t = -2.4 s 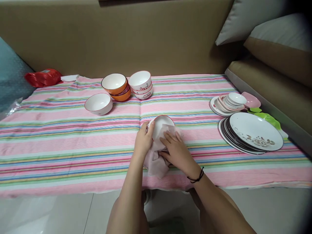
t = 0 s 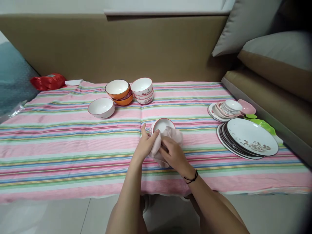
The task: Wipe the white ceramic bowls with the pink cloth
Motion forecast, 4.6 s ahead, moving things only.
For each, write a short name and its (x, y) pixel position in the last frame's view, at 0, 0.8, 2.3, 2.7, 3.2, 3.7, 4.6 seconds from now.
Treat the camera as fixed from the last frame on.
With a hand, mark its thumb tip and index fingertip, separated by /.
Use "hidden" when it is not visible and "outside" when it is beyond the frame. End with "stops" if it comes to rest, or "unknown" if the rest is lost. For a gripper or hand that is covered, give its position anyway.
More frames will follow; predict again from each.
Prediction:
white ceramic bowl with red pattern: (162, 131) (164, 130) (163, 139) (162, 138) (166, 137) (164, 135) (164, 135)
pink cloth: (164, 144) (168, 143) (163, 155) (163, 152) stops
left hand: (158, 129)/(145, 124) (162, 133)/(155, 128) (153, 136)/(153, 139) (154, 135)/(155, 131) (162, 139)/(159, 131) (157, 132)/(157, 129) (163, 134)/(153, 124)
right hand: (158, 146)/(157, 147) (167, 147)/(164, 147) (158, 162)/(155, 160) (164, 158)/(158, 150) (163, 156)/(169, 162) (165, 154)/(164, 155) (163, 154)/(165, 158)

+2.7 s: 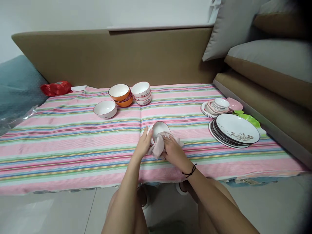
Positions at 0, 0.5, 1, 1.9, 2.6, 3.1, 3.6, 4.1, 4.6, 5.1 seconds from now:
left hand: (152, 129)/(153, 127) (158, 132)/(157, 126) (155, 127)/(155, 125) (160, 129)/(152, 122) (160, 128)/(155, 123) (159, 126)/(155, 123) stops
right hand: (162, 150)/(156, 143) (160, 147)/(165, 152) (162, 146)/(161, 147) (161, 146)/(162, 150) (161, 147)/(160, 149) (162, 147)/(162, 150) (162, 148)/(159, 147) (162, 147)/(158, 145) (163, 148)/(157, 141) (163, 146)/(158, 138)

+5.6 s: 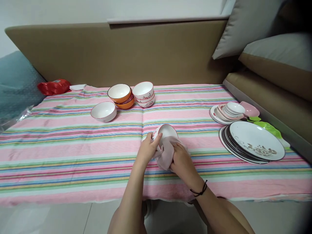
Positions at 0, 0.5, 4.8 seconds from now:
left hand: (161, 134)/(157, 140) (160, 134)/(156, 141) (156, 145)/(157, 163)

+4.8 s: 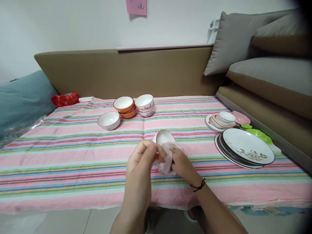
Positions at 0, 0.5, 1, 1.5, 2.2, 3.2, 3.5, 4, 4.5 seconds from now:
left hand: (154, 143)/(155, 157) (159, 142)/(155, 139) (158, 142)/(155, 139) (155, 138)/(150, 136) (155, 138)/(151, 138) (156, 147)/(155, 140) (157, 150)/(155, 141) (156, 147)/(155, 140) (157, 141)/(157, 137)
right hand: (170, 161)/(162, 154) (170, 161)/(163, 159) (167, 161)/(162, 154) (166, 157)/(162, 152) (175, 148)/(171, 151) (166, 152)/(167, 159) (168, 153)/(168, 154) (165, 157)/(160, 155) (163, 162)/(159, 161)

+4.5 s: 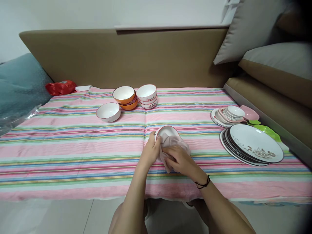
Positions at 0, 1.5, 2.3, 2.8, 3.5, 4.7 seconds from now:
pink cloth: (171, 150) (166, 145) (167, 146) (169, 147) (166, 143) (170, 147)
left hand: (160, 135)/(160, 131) (155, 132)/(159, 138) (157, 132)/(160, 134) (164, 144)/(156, 147) (155, 136)/(157, 134) (165, 136)/(161, 130)
right hand: (166, 157)/(161, 156) (161, 157)/(160, 152) (165, 150)/(165, 153) (168, 149)/(163, 150) (163, 155)/(158, 146) (169, 157)/(163, 148)

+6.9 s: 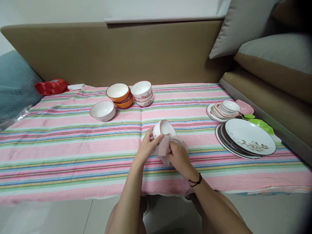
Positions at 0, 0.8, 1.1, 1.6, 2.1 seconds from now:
left hand: (163, 133)/(158, 127) (161, 133)/(158, 128) (159, 132)/(157, 128) (160, 133)/(148, 127) (161, 132)/(152, 128)

